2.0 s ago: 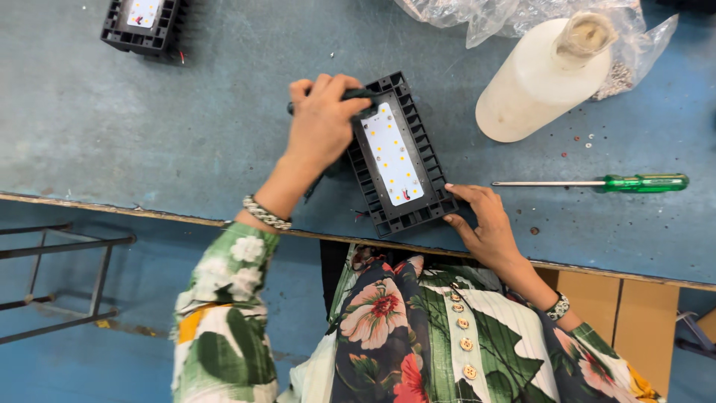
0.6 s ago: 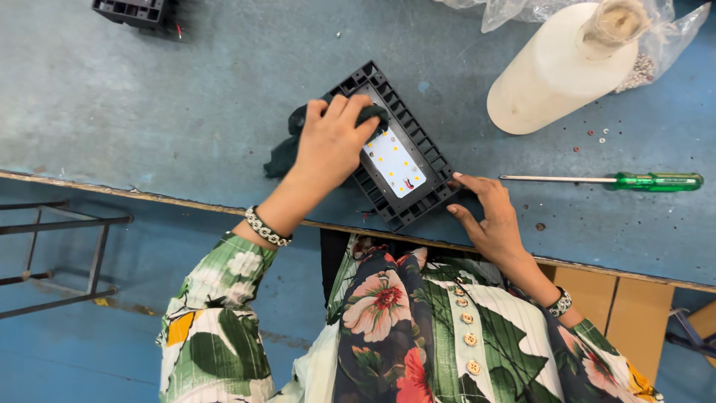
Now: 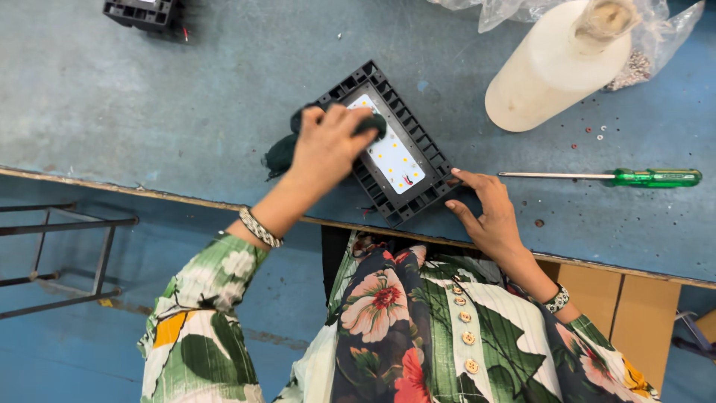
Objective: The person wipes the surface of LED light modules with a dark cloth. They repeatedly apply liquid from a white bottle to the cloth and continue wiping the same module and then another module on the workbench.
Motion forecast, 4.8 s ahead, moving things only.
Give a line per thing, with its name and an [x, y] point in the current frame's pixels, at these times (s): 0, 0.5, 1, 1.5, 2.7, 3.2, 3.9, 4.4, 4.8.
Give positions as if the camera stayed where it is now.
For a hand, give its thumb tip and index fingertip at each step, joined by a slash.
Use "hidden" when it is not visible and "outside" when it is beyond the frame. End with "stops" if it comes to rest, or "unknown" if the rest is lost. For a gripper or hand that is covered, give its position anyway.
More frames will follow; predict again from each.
dark green cloth: [300, 137] [301, 139] [306, 132] [331, 168] [346, 178] [351, 146] [310, 139] [295, 145] [313, 155]
left hand: [351, 133]/[369, 124] [346, 143]/[354, 138] [360, 143]/[376, 132] [381, 156]/[394, 144] [398, 185]/[405, 179] [361, 162]/[378, 153] [295, 125]/[313, 110] [292, 152]/[301, 128] [358, 158]/[370, 151]

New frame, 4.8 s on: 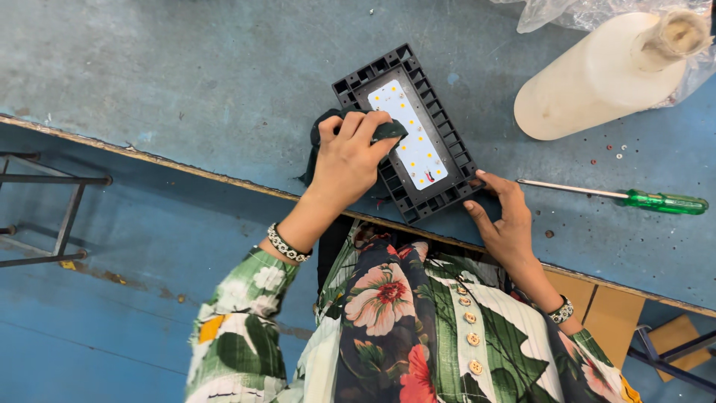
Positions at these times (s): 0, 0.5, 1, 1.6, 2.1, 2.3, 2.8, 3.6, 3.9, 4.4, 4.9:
dark green cloth: [330, 137] [343, 121] [347, 169] [300, 155] [308, 157] [306, 158] [307, 166] [320, 162] [324, 164] [327, 166] [338, 166]
left hand: [378, 146]/[390, 140] [337, 122]/[358, 112] [336, 134]/[344, 107] [365, 137]/[406, 122] [346, 151]/[382, 147] [363, 151]/[400, 142] [358, 165]/[391, 154] [378, 160]/[400, 152] [385, 164]/[406, 155] [391, 168]/[419, 162] [404, 182]/[433, 173]

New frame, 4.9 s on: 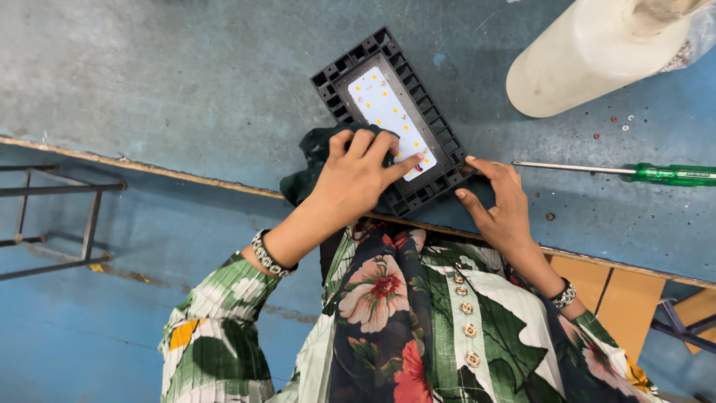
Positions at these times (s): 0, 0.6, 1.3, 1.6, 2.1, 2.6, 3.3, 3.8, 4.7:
dark green cloth: [318, 157] [321, 160] [323, 163] [312, 158] [302, 154] [293, 147] [308, 168] [291, 137] [297, 131]
left hand: [387, 169]/[418, 157] [378, 184]/[408, 168] [377, 186]/[405, 171] [367, 168]/[399, 151] [355, 153]/[386, 137] [348, 139]/[375, 125] [333, 109]/[356, 94] [344, 89]/[374, 68] [369, 115]/[394, 101]

